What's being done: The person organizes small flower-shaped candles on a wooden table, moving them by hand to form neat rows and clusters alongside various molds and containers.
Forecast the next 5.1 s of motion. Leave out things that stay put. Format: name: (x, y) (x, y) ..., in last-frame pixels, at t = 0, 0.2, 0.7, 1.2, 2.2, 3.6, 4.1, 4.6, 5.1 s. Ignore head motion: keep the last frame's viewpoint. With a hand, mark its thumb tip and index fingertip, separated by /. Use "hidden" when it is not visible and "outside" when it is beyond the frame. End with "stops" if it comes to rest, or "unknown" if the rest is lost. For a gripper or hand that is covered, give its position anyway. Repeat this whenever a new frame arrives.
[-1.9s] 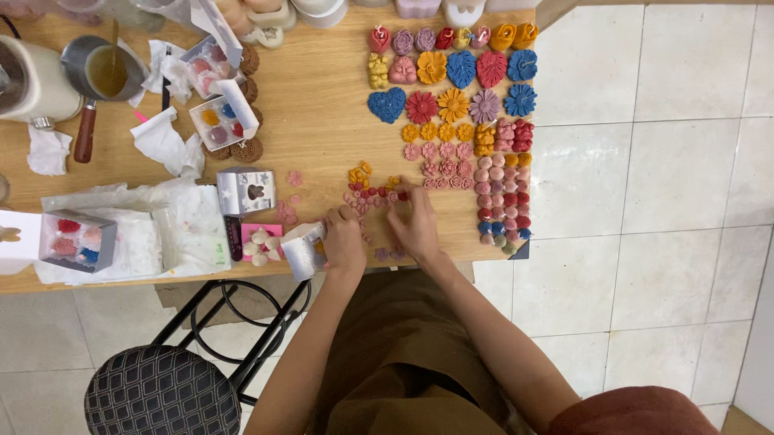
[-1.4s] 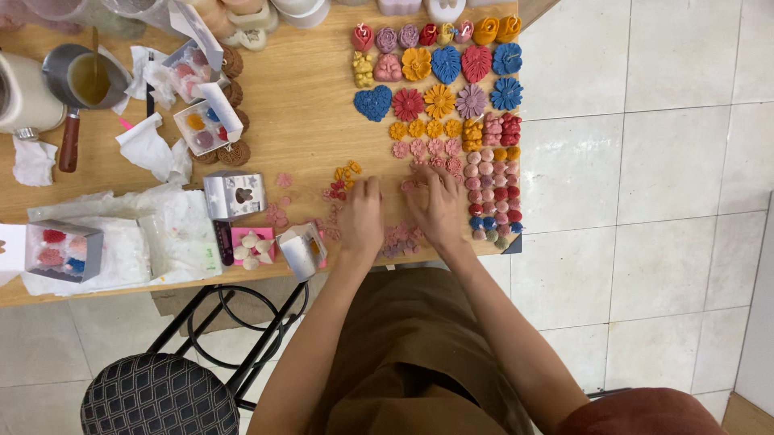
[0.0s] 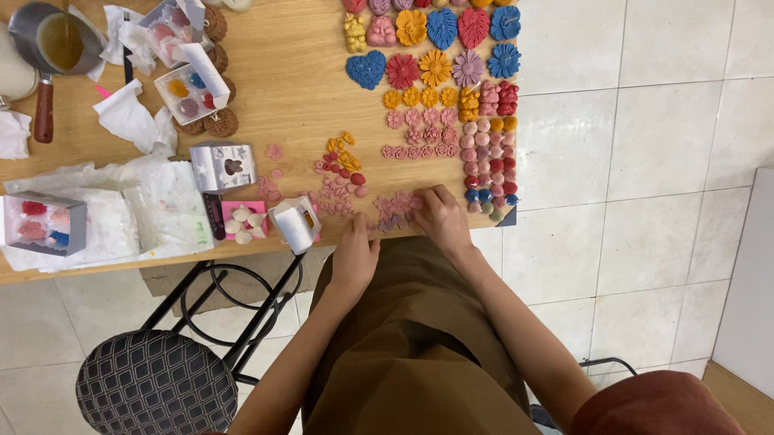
small pink flower candle: (416, 201) (422, 197) (448, 179) (451, 171) stops
left hand: (379, 240)/(367, 225) (385, 239)/(371, 220) (398, 236)/(389, 216) (392, 241)/(382, 228) (397, 253)/(389, 211) (430, 207)/(427, 173) (432, 219)/(421, 178) (426, 221)/(417, 181) (344, 287)/(337, 280)
right hand: (416, 211)/(418, 194) (419, 205)/(424, 190) (434, 205)/(440, 200) (438, 208)/(445, 201) (418, 234)/(410, 204) (445, 224)/(445, 193) (442, 216)/(435, 182) (442, 212)/(430, 178) (334, 248)/(311, 195)

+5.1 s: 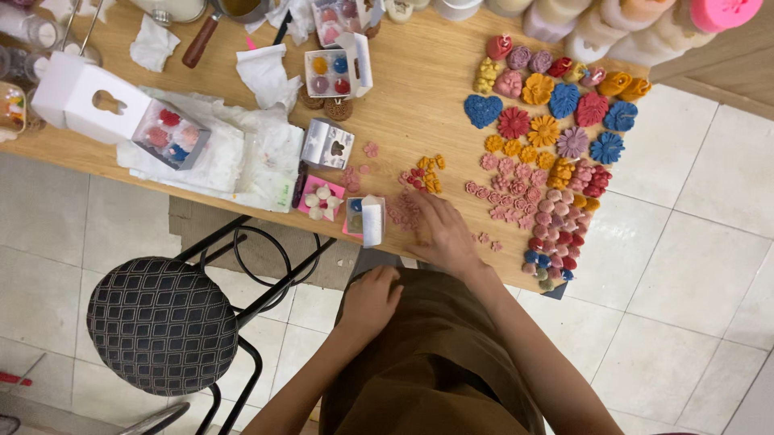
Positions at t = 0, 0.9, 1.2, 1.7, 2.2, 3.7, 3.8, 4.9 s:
small white candle gift box: (365, 220) (403, 114) (397, 90) stops
left hand: (400, 286)/(395, 278) (345, 268)/(339, 254) (346, 271)/(340, 257) (354, 269)/(347, 254) (406, 268)/(402, 252) (444, 267)/(447, 248) (450, 267)/(458, 246) (479, 251)/(497, 227)
right hand: (409, 247)/(414, 193) (396, 139)/(410, 83) (386, 131)/(422, 70) (355, 155)/(348, 137) (515, 222)/(538, 209) (488, 275)/(493, 249) (488, 277)/(494, 248) (499, 263)/(514, 231)

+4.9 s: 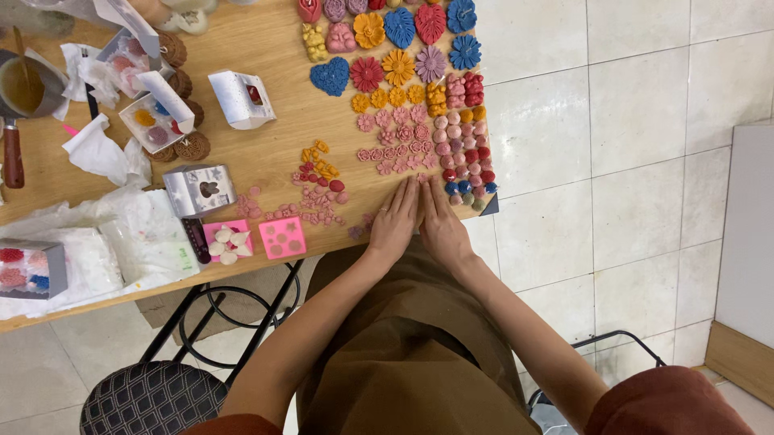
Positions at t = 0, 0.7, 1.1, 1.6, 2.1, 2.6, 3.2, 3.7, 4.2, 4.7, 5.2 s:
left hand: (410, 214)/(414, 184) (395, 228)/(396, 201) (370, 258)/(363, 226) (355, 261)/(344, 234) (349, 262)/(339, 235) (318, 270)/(304, 246) (263, 294)/(243, 278) (232, 300)/(211, 285) (236, 297)/(218, 282) (259, 285)/(243, 267) (318, 262)/(306, 243)
right hand: (428, 219)/(425, 184) (429, 218)/(430, 178) (412, 238)/(392, 211) (395, 236)/(377, 206) (404, 221)/(407, 184) (395, 219)/(391, 185) (200, 236)/(173, 182) (203, 216)/(197, 190) (217, 219)/(218, 209) (227, 219)/(222, 211) (325, 201)/(333, 192)

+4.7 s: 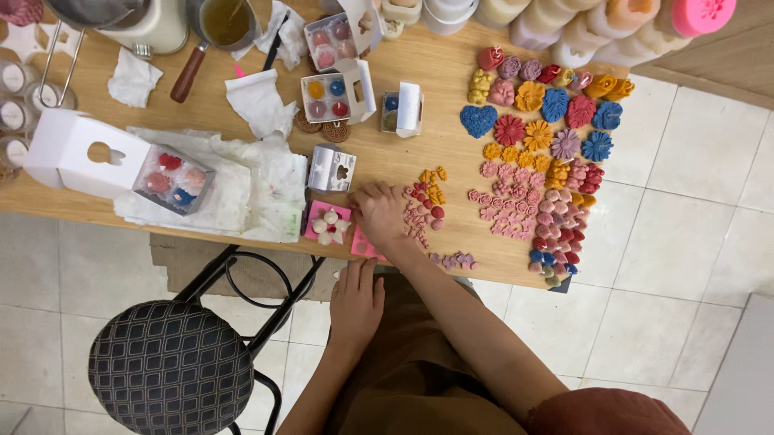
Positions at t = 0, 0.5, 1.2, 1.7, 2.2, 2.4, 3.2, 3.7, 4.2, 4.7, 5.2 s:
left hand: (381, 281)/(373, 259) (438, 280)/(435, 259) (470, 261)/(467, 248) (483, 235)/(477, 226) (493, 230)/(489, 220) (484, 235)/(482, 221) (479, 267)/(487, 257) (491, 202)/(480, 202) (489, 204)/(479, 202) (490, 206)/(480, 203) (432, 251)/(427, 243)
right hand: (355, 207)/(356, 199) (458, 227)/(465, 222) (515, 239)/(522, 229) (496, 265)/(503, 233) (505, 258)/(514, 228) (510, 268)/(514, 248) (506, 265)/(508, 259) (500, 214)/(506, 214) (493, 229)/(498, 208) (493, 230)/(499, 207) (427, 217)/(429, 203)

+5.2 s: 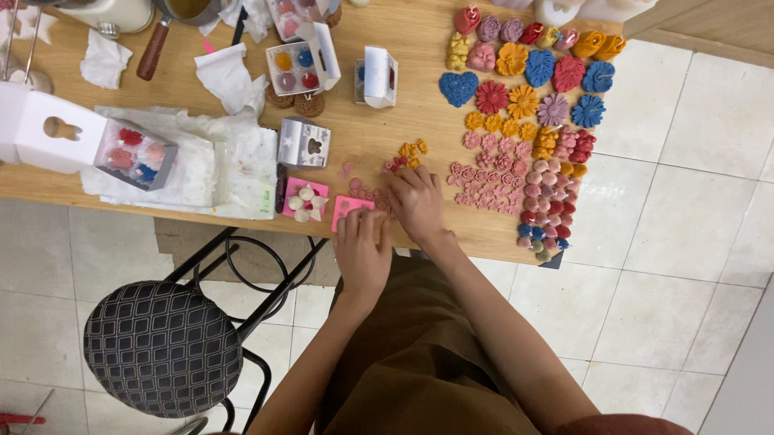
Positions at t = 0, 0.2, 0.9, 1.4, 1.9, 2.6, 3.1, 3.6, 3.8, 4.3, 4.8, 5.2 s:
left hand: (385, 225)/(380, 216) (366, 225)/(361, 212) (360, 241)/(354, 228) (419, 240)/(415, 228) (430, 206)/(433, 196) (445, 199)/(440, 194) (444, 192)/(439, 189) (446, 191)/(447, 188) (442, 204)/(440, 195) (405, 270)/(405, 261) (399, 274)/(399, 265) (418, 255)/(413, 233)
right hand: (387, 192)/(387, 177) (361, 182)/(352, 162) (353, 169)/(353, 163) (467, 202)/(467, 197) (452, 199)/(454, 191) (463, 220)/(464, 191) (459, 215)/(461, 189) (468, 210)/(466, 189) (461, 241)/(463, 222) (444, 242)/(442, 231) (448, 231)/(450, 222) (449, 228)/(453, 217)

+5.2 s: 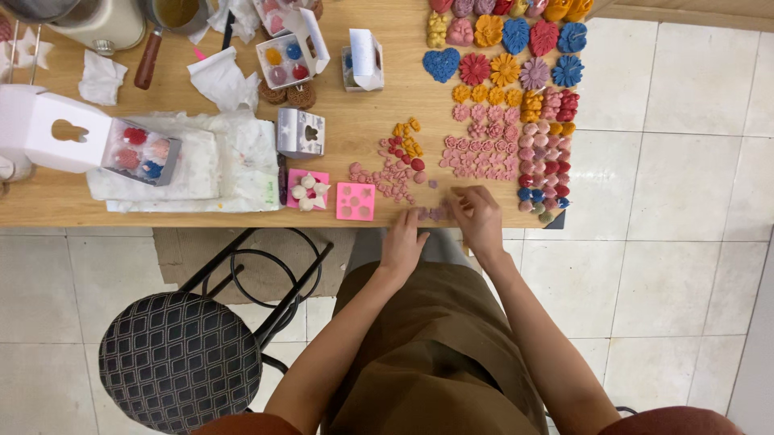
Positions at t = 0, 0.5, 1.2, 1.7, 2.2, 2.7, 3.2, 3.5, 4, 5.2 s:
small purple flower candle: (422, 213) (422, 213) (422, 213) (422, 213) (430, 206) (438, 200) (468, 189) (479, 184) (499, 192) hidden
left hand: (425, 233)/(418, 211) (429, 214)/(424, 195) (477, 203)/(473, 193) (490, 193)/(486, 185) (487, 199)/(484, 188) (441, 206)/(438, 188) (471, 193)/(468, 184) (479, 191)/(475, 180) (441, 220)/(442, 196) (460, 212)/(459, 183)
right hand: (451, 199)/(453, 188) (439, 218)/(440, 208) (503, 191)/(508, 183) (497, 207)/(506, 203) (502, 212)/(504, 201) (456, 241)/(454, 215) (464, 244)/(468, 217) (466, 244)/(473, 216) (462, 252)/(466, 216) (471, 216)/(473, 183)

